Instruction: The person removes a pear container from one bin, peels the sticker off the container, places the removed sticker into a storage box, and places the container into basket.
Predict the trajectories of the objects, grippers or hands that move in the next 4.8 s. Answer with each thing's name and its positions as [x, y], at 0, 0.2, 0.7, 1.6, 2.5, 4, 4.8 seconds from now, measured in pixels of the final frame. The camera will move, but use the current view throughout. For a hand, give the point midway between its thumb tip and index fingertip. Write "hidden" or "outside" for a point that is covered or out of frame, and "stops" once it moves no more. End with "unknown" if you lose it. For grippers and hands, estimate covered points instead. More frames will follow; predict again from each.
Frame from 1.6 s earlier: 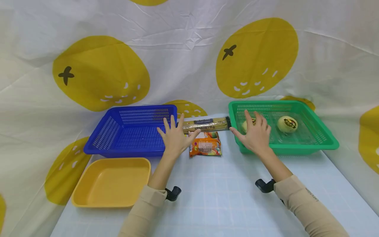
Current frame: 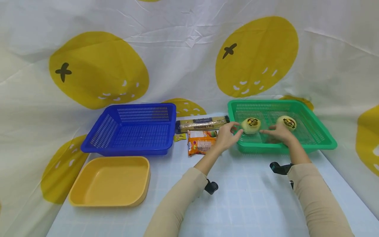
clear plastic container with pear: [252, 126] [252, 126] [253, 125] [254, 123] [254, 115] [248, 116] [223, 131]
round black and yellow sticker: [252, 122] [252, 122] [252, 121] [254, 118] [256, 111] [249, 108] [224, 125]
left hand: [242, 128] [243, 127] [249, 127] [254, 124] [248, 123] [233, 124] [207, 141]
right hand: [266, 129] [266, 131] [266, 129] [270, 126] [273, 120] [266, 122] [240, 139]

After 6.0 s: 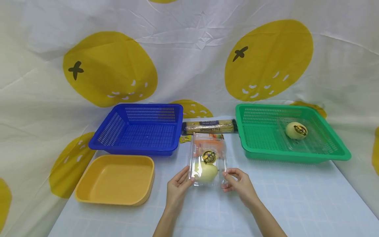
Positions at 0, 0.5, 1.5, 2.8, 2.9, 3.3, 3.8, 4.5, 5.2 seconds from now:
clear plastic container with pear: [208, 161] [207, 172] [207, 182] stops
round black and yellow sticker: [208, 157] [207, 167] [207, 174] stops
left hand: [190, 174] [189, 185] [189, 194] [212, 174] [213, 175] [215, 172] [217, 177] stops
right hand: [224, 175] [223, 184] stops

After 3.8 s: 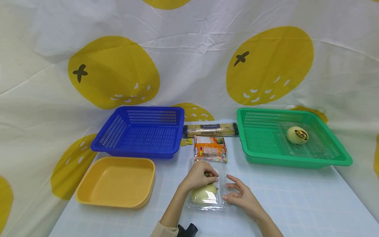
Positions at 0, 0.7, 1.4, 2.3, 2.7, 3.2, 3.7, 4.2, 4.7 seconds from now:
left hand: [218, 180] [216, 182] [216, 180] [216, 180] [212, 175] [203, 181] [207, 184] [210, 185] [212, 182]

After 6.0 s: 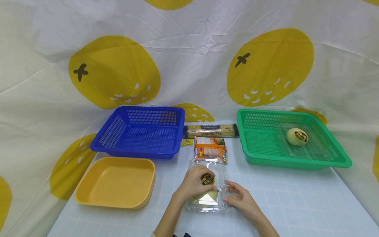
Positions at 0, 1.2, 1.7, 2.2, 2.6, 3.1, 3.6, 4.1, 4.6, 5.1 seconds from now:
left hand: [215, 185] [215, 186] [216, 186] [215, 186] [214, 178] [211, 179] [210, 176] [208, 175] stops

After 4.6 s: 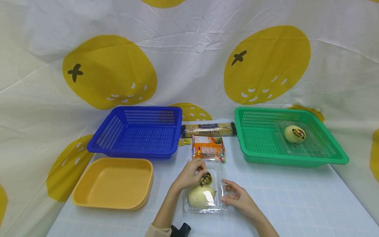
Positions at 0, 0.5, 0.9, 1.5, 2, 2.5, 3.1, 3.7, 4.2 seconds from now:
right hand: [222, 192] [222, 192] [221, 183] [217, 169] stops

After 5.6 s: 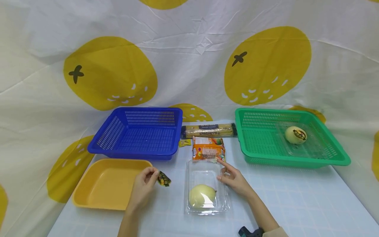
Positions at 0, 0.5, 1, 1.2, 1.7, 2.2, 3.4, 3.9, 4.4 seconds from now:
round black and yellow sticker: [164, 179] [122, 185] [111, 184] [112, 184] [114, 182] [111, 178] stops
left hand: [157, 174] [113, 181] [102, 181] [103, 182] [107, 181] [105, 175] [148, 171] [185, 175] [192, 179]

